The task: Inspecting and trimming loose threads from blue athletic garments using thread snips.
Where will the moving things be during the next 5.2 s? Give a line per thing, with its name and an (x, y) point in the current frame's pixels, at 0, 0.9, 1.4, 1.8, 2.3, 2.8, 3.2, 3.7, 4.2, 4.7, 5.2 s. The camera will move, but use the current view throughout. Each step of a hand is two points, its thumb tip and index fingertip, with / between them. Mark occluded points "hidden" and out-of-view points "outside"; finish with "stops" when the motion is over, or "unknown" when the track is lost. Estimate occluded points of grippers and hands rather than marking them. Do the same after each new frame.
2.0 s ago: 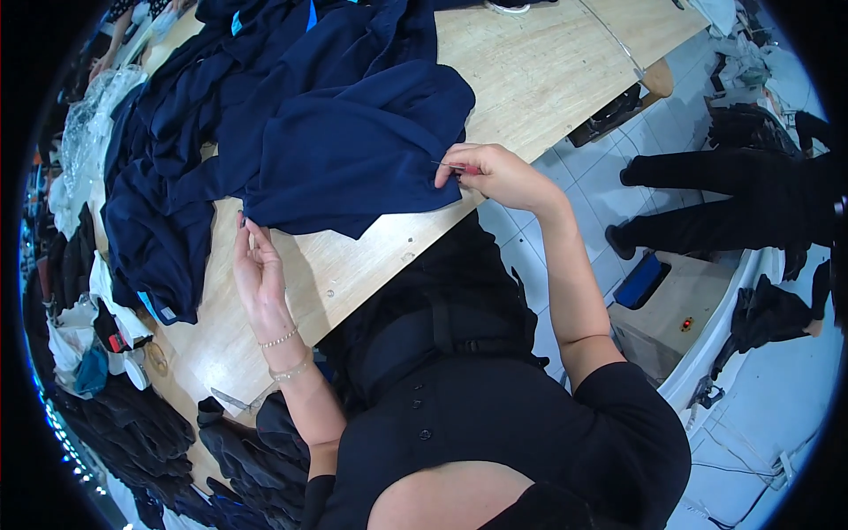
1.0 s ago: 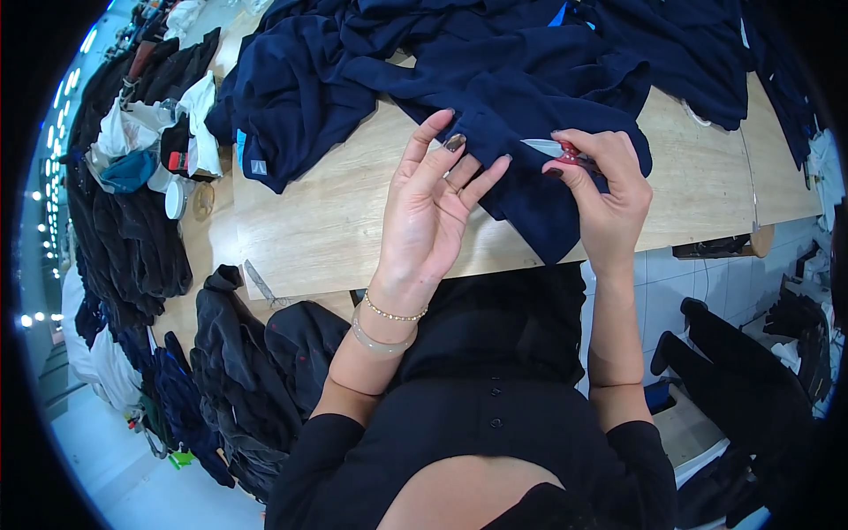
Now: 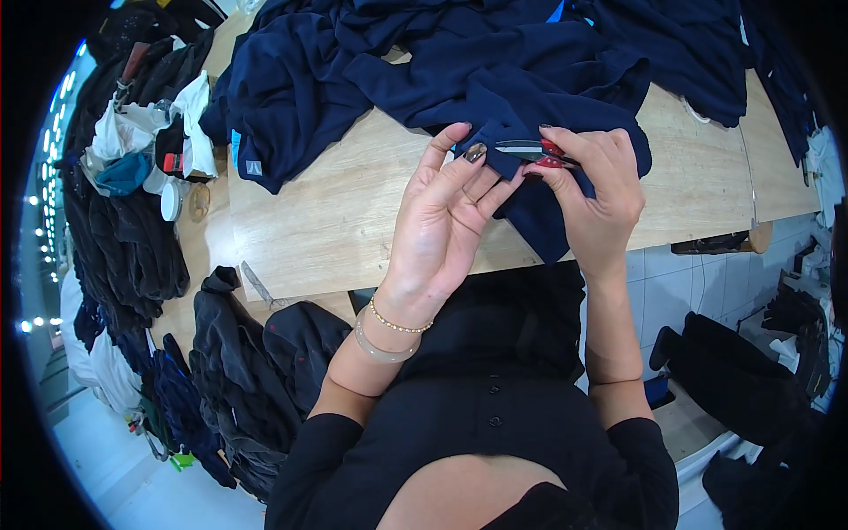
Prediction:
red-handled thread snips: (539, 152) (571, 119) (553, 128) (547, 175) (541, 178) (536, 178) (568, 153) (552, 181) (550, 178) (533, 179) (571, 176)
navy athletic shorts: (543, 139) (534, 159) (530, 161) (536, 147) (536, 142) (538, 135) (535, 146) (540, 138) (539, 135) (543, 126) (545, 128)
left hand: (469, 156)/(468, 125) (461, 182)/(462, 178) (461, 176)/(483, 178) (459, 166)/(487, 173) (468, 167)/(494, 175) (476, 167)/(495, 169) (476, 166)/(486, 160) (481, 159)/(486, 154) (484, 159)/(491, 155) (494, 162)/(501, 162) (500, 167)/(502, 165)
right hand: (531, 165)/(550, 134) (545, 134)/(531, 135) (542, 139)/(548, 123) (537, 190)/(553, 159) (532, 194)/(548, 163) (507, 197)/(511, 151) (550, 166)/(554, 157) (539, 189)/(566, 169) (541, 185)/(566, 167) (518, 178)/(531, 142) (535, 154)/(536, 144)

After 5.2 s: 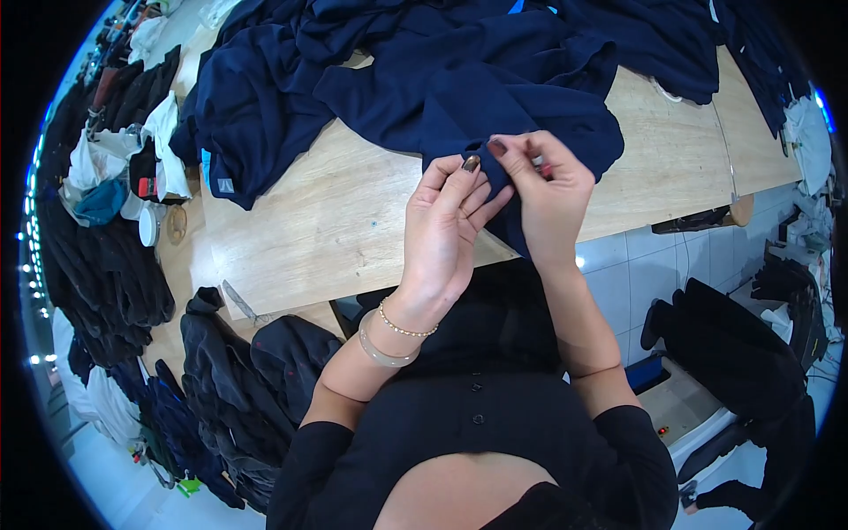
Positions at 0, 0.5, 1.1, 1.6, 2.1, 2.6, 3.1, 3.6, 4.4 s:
red-handled thread snips: (542, 166) (535, 162) (607, 144) (655, 174) (653, 186) (713, 159) (634, 127) (636, 132) (640, 133)
navy athletic shorts: (511, 119) (514, 119) (500, 147) (491, 144) (529, 146) (524, 142) (507, 162) (511, 166) (503, 164)
left hand: (468, 163)/(470, 161) (466, 159)/(467, 151) (370, 123)/(373, 111) (358, 144)/(354, 113) (418, 169)/(435, 143) (357, 117)/(364, 116) (416, 128)/(421, 116) (455, 133)/(455, 129) (488, 254)/(498, 208)
right hand: (503, 147)/(503, 137) (523, 173)/(540, 149) (583, 151)/(579, 152) (627, 179)/(632, 172) (627, 184)/(639, 172) (689, 141)/(681, 135) (616, 121)/(612, 130) (619, 124)/(615, 135) (623, 127)/(617, 138)

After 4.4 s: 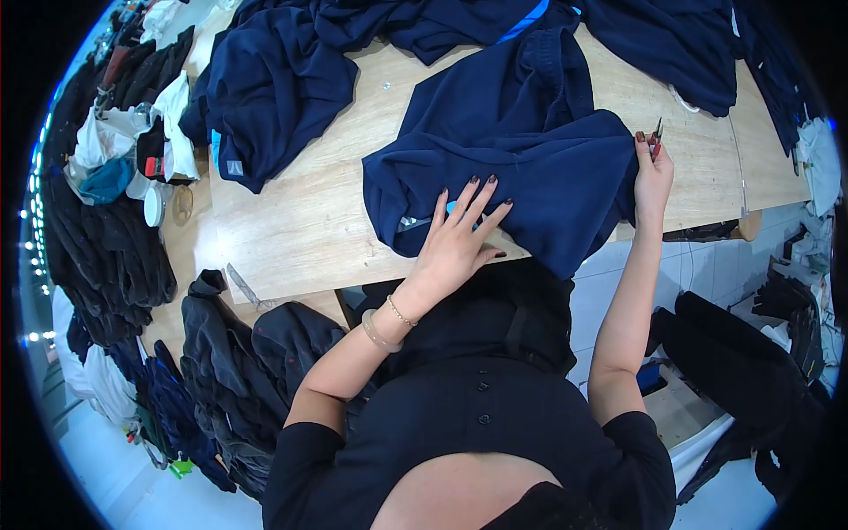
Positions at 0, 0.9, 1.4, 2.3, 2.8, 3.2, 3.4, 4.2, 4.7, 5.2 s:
red-handled thread snips: (656, 142) (540, 181) (562, 126) (573, 93) (575, 92) (571, 91) (575, 93) outside (707, 8) (556, 42)
navy athletic shorts: (517, 162) (547, 179) outside hidden hidden hidden hidden hidden hidden hidden
navy athletic shorts: hidden outside outside outside outside outside outside (404, 116) (532, 230) (499, 230)
left hand: (498, 251)/(511, 206) (386, 227)/(377, 233) (321, 177)/(334, 172) (292, 146)/(282, 138) (472, 13)/outside unknown
right hand: (640, 134)/(633, 144) (510, 232)/(487, 188) unknown

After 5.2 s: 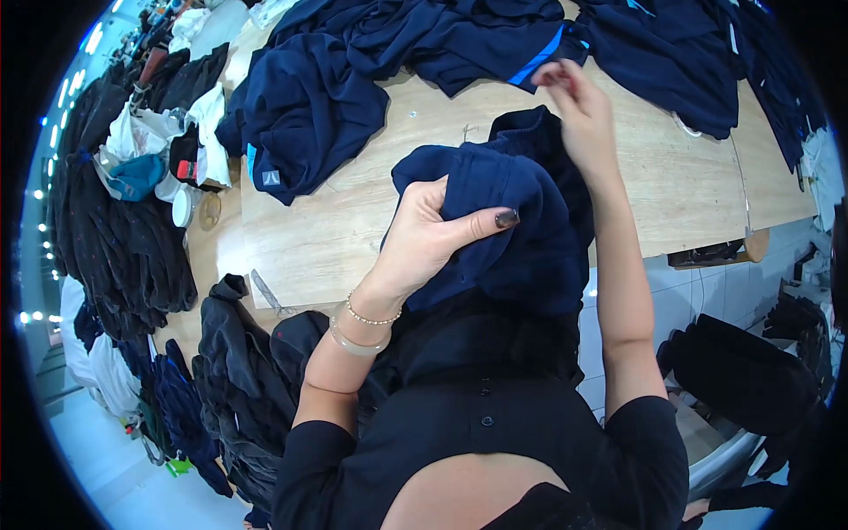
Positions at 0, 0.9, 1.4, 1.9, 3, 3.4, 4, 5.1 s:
red-handled thread snips: (559, 74) (583, 177) (573, 173) (569, 178) (621, 97) (609, 150) (535, 161) (495, 202)
navy athletic shorts: (504, 219) (512, 226) (512, 217) (514, 214) (507, 236) (475, 231) (474, 224) (468, 217)
left hand: (508, 222)/(511, 203) (513, 189)/(519, 171) (520, 188)/(525, 171) (519, 190)/(525, 173) (411, 205)/(397, 170) (418, 219)/(404, 191) (470, 242)/(471, 210) (471, 246)/(451, 203)
right hand: (537, 87)/(531, 83) (574, 188)/(590, 164) (558, 185)/(580, 167) (556, 187)/(579, 169) (603, 110)/(605, 115) (592, 149)/(596, 150) (531, 163)/(524, 167) (501, 212)/(499, 192)

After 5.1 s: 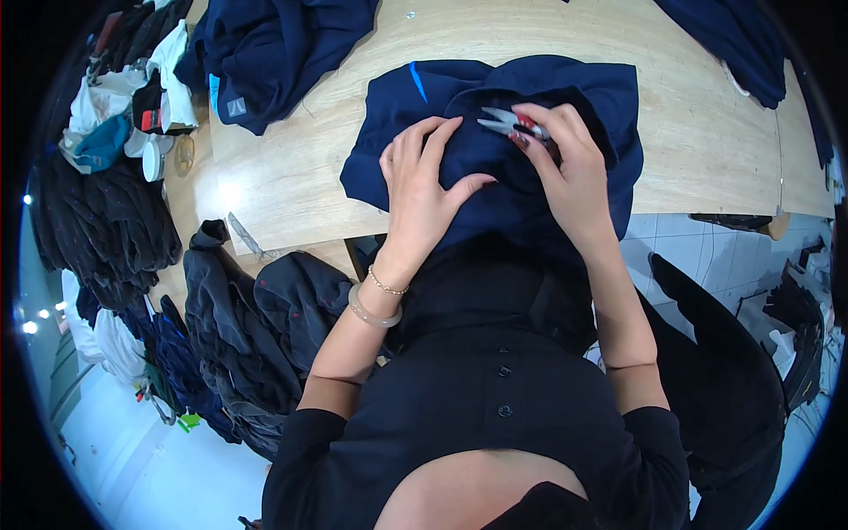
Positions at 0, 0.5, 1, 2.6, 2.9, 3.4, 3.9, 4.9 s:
red-handled thread snips: (517, 126) (505, 167) (505, 164) (502, 160) (493, 157) (494, 149) (512, 121) (501, 161)
right hand: (524, 139)/(522, 114) (507, 177)/(507, 153) (505, 174)/(506, 152) (506, 170)/(505, 148) (494, 170)/(495, 146) (495, 160)/(497, 139) (524, 134)/(516, 123) (506, 169)/(521, 162)

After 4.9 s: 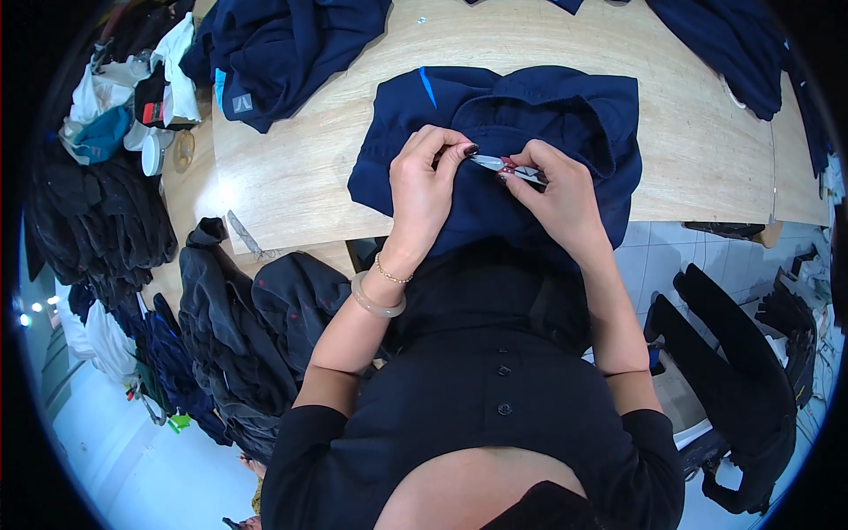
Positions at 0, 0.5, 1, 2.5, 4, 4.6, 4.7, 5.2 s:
red-handled thread snips: (506, 167) (529, 168) (509, 163) (544, 150) (538, 154) (518, 151) (518, 151) (503, 142)
left hand: (465, 145)/(463, 143) (474, 150)/(469, 146) (455, 138)/(456, 138) (371, 99)/(388, 105) (447, 111)/(446, 113) (462, 128)/(460, 103) unknown
right hand: (510, 175)/(526, 168) (532, 179)/(547, 171) (512, 173)/(527, 166) (540, 160)/(550, 152) (532, 167)/(544, 155) (515, 164)/(531, 152) (515, 164)/(531, 151) (504, 155)/(513, 143)

